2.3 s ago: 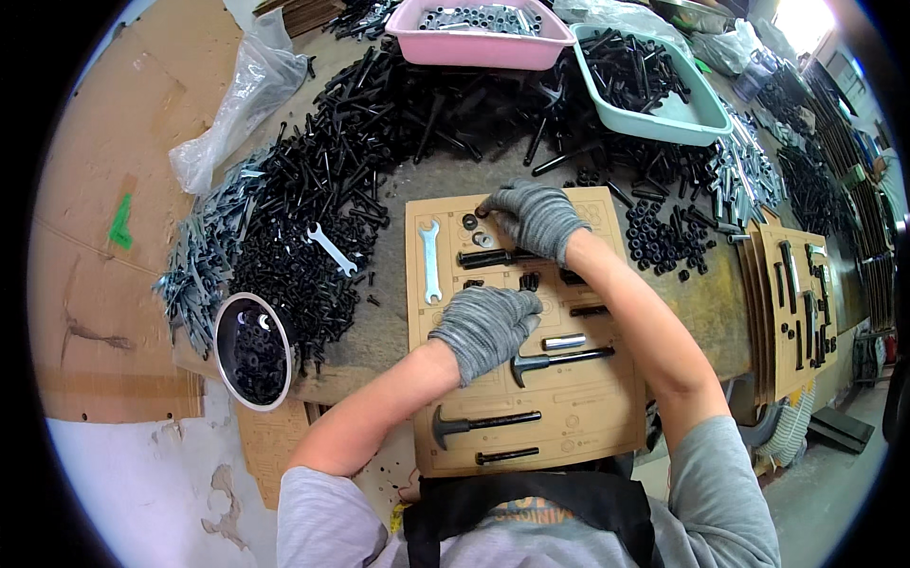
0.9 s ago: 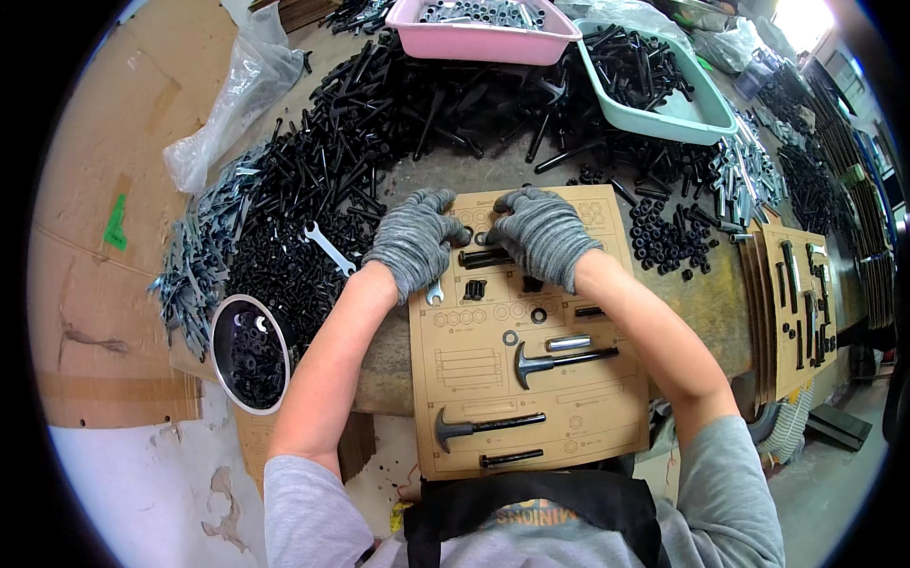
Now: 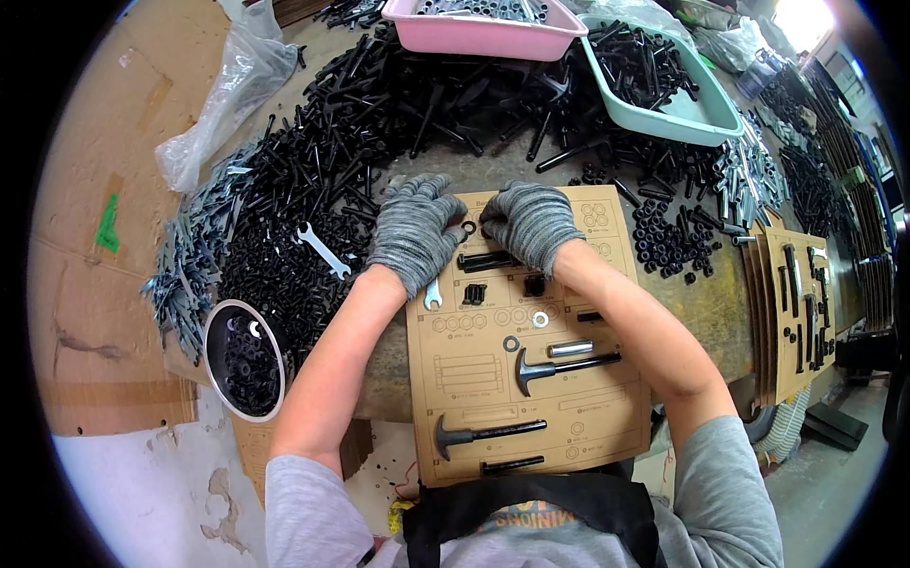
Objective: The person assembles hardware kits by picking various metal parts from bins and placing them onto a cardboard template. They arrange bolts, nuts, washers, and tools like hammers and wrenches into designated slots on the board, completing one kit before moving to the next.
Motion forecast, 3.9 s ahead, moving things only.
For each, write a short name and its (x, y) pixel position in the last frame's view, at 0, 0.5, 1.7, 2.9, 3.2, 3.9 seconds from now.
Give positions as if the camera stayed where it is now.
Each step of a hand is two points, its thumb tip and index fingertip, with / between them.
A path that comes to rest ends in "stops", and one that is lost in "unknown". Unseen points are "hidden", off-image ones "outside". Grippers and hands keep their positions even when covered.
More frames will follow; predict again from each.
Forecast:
left hand: (462, 230)/(459, 213) (468, 231)/(463, 217) (265, 343)/(256, 333) (316, 356)/(310, 342) (240, 338)/(231, 319) (497, 357)/(496, 333)
right hand: (490, 225)/(490, 216) (483, 228)/(487, 217) (616, 320)/(611, 309) (506, 356)/(501, 345) (534, 313)/(541, 302) (530, 333)/(530, 309)

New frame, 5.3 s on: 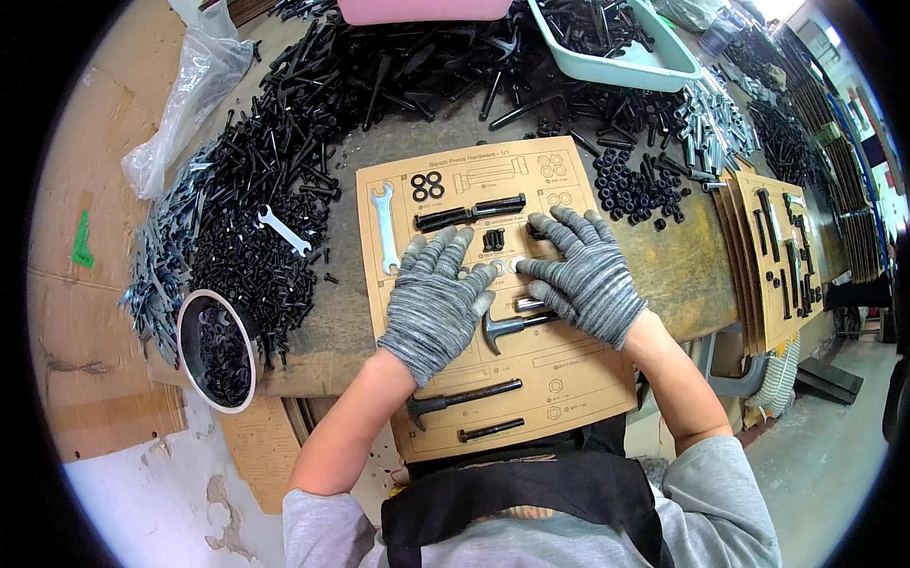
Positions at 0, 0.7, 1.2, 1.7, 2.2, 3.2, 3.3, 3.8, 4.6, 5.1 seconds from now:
set of grey flat washers: (508, 266) (497, 266) (489, 270) stops
left hand: (486, 298)/(485, 268) (475, 264)/(471, 240) (347, 299)/(347, 273) (336, 319)/(321, 313) (329, 325)/(327, 338) (334, 321)/(334, 320) (340, 323)/(336, 321) (347, 323)/(344, 320) (513, 359)/(515, 345) (626, 236)/(625, 211)
right hand: (533, 290)/(528, 263) (521, 244)/(517, 231) (659, 223)/(658, 208) (698, 113)/(702, 113) (678, 28)/(680, 30) (562, 365)/(569, 346) (559, 367)/(562, 348) (478, 378)/(460, 361) (594, 357)/(589, 344) (660, 230)/(663, 216)

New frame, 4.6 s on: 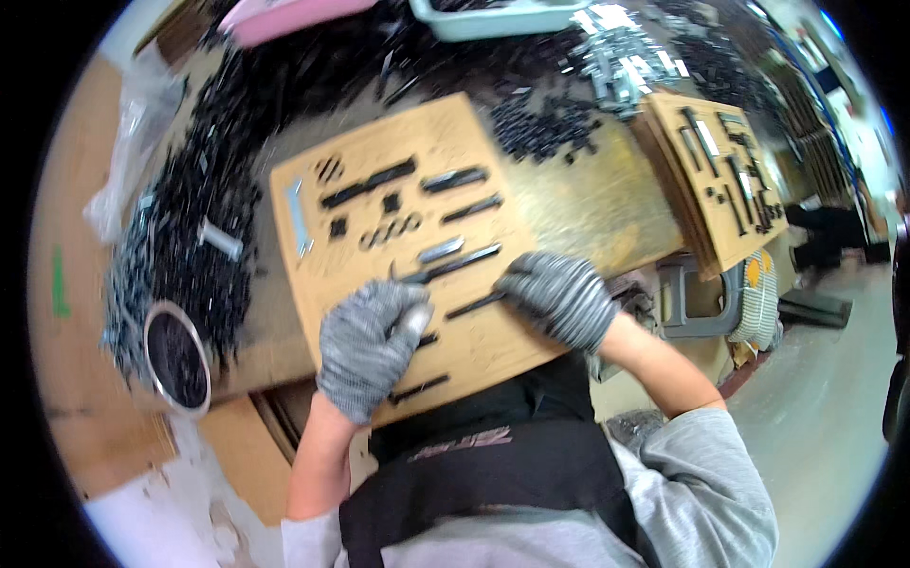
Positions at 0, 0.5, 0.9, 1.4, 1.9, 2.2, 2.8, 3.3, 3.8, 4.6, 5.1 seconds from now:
four black nuts: hidden hidden hidden hidden hidden hidden (539, 149) (437, 128) (436, 126) (442, 122) (442, 122)
left hand: (418, 311)/(418, 297) (531, 174)/(527, 151) (537, 170)/(522, 159) (539, 172)/(526, 171) (526, 180)/(531, 166) (545, 184)/(544, 160) (535, 150)/(521, 140) (431, 137)/(433, 111) (441, 143)/(428, 125) (263, 248)/(258, 236) (252, 302)/(250, 294)
right hand: (517, 300)/(508, 287) (573, 164)/(575, 150) (551, 162)/(551, 148) (556, 187)/(558, 174) (546, 177)/(551, 164) (583, 156)/(583, 152) (555, 166)/(559, 160) (453, 131)/(454, 119) (447, 136)/(450, 125) (577, 190)/(576, 186) (567, 183)/(566, 173)

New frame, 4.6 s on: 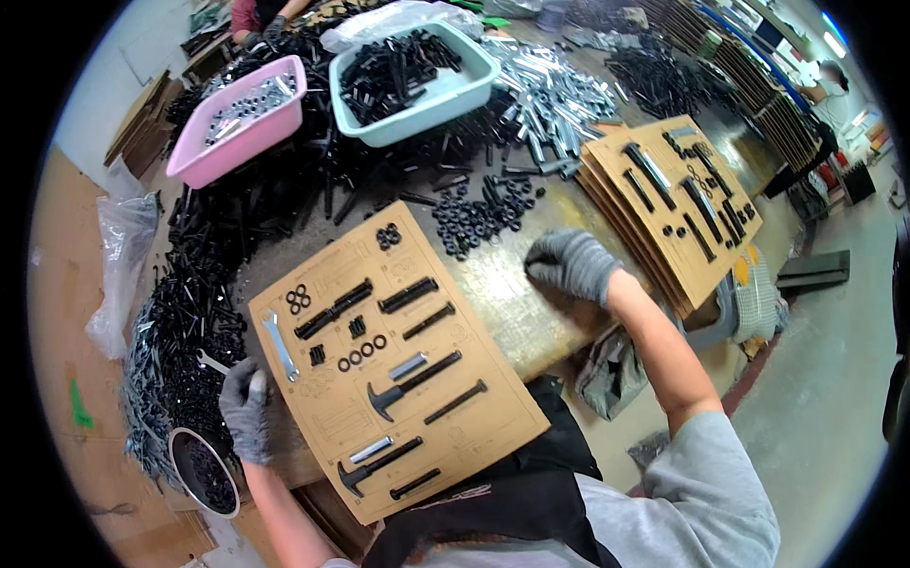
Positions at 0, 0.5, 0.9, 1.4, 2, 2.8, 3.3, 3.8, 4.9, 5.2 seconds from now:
pair of black nuts: hidden (522, 255) (398, 264) stops
black lock nut: hidden hidden hidden hidden (453, 218) (461, 332) stops
pair of large black nuts: hidden hidden hidden hidden hidden hidden hidden (454, 234) (458, 445) (458, 445)
left hand: (259, 374)/(253, 362) (261, 416)/(258, 408) (266, 416)/(261, 409) (264, 415)/(259, 408) (264, 410)/(259, 402) (266, 408)/(261, 401) (266, 409)/(261, 401) (265, 406)/(260, 398) (255, 405)/(253, 396) (382, 303)/(382, 283)
right hand: (532, 268)/(532, 262) (522, 264)/(520, 252) (409, 268)/(402, 256) (464, 254)/(458, 240) (464, 238)/(466, 227) (475, 338)/(470, 328) (446, 232)/(456, 221) (461, 245)/(457, 233) (472, 403)/(481, 388) (485, 260)/(489, 247)

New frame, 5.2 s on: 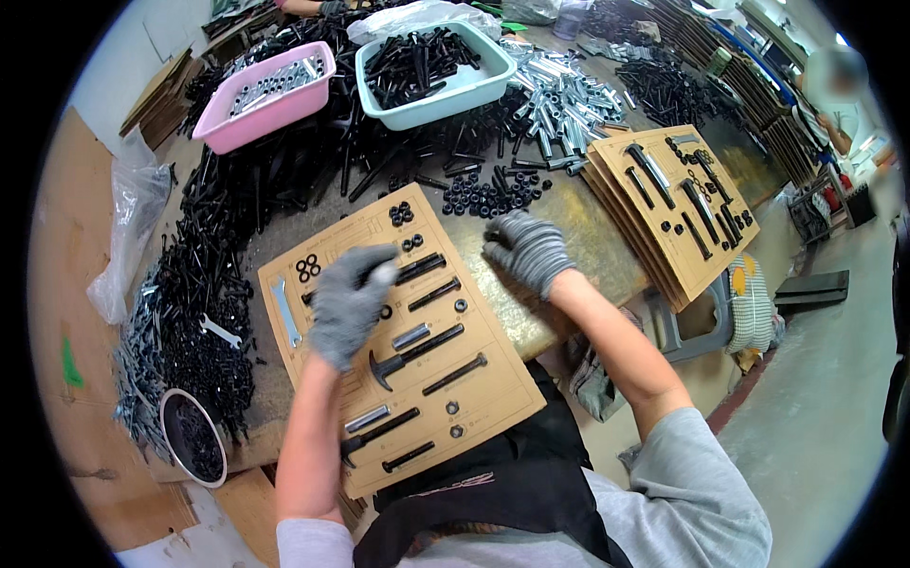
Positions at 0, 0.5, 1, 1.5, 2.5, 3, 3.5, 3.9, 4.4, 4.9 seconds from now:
handful of black hex nuts: hidden hidden (497, 233) (451, 265) (354, 335) (365, 335) (348, 343) (343, 349) (343, 334) (343, 334)
left hand: (391, 273)/(392, 256) (490, 237)/(485, 211) (495, 236)/(486, 216) (507, 228)/(501, 226) (327, 357)/(318, 343) (323, 336)/(320, 323) (318, 363)/(309, 347) (313, 367)/(306, 351) (355, 490)/(348, 480) (358, 488)/(352, 476)
right hand: (491, 244)/(495, 234) (517, 241)/(519, 228) (521, 239)/(530, 230) (516, 247)/(517, 236) (349, 341)/(339, 330) (353, 322)/(353, 311) (340, 346)/(338, 331) (336, 316)/(337, 305) (430, 181)/(425, 178) (432, 175)/(429, 171)

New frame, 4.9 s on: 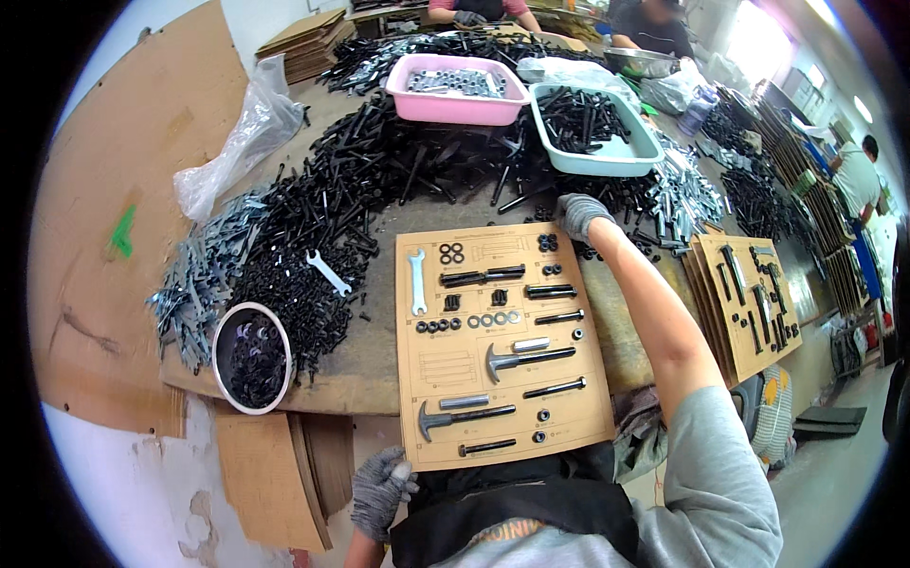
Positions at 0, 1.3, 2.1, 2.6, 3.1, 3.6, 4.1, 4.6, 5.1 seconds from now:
printed cardboard kit board: (498, 344) (536, 358) (695, 344) (704, 300) (706, 300) (750, 299) stops
blank printed cardboard template: hidden (410, 353) (410, 353) (410, 353) (410, 353) (410, 353) (480, 340) (478, 346) (490, 347)
left hand: (405, 466)/(400, 454) (396, 457)/(386, 434) (504, 293)/(518, 261) (604, 200)/(617, 186) (615, 208)/(626, 198) (607, 248)/(613, 237) (388, 345)/(385, 325) (389, 355)/(384, 335) (397, 361)/(388, 341)
right hand: (564, 218)/(561, 214) (616, 295)/(609, 282) (778, 351)/(775, 340) (788, 358)/(789, 353) (779, 361)/(780, 357) (800, 367)/(796, 370) (555, 365)/(579, 329) (630, 247)/(633, 238) (613, 229)/(615, 220)

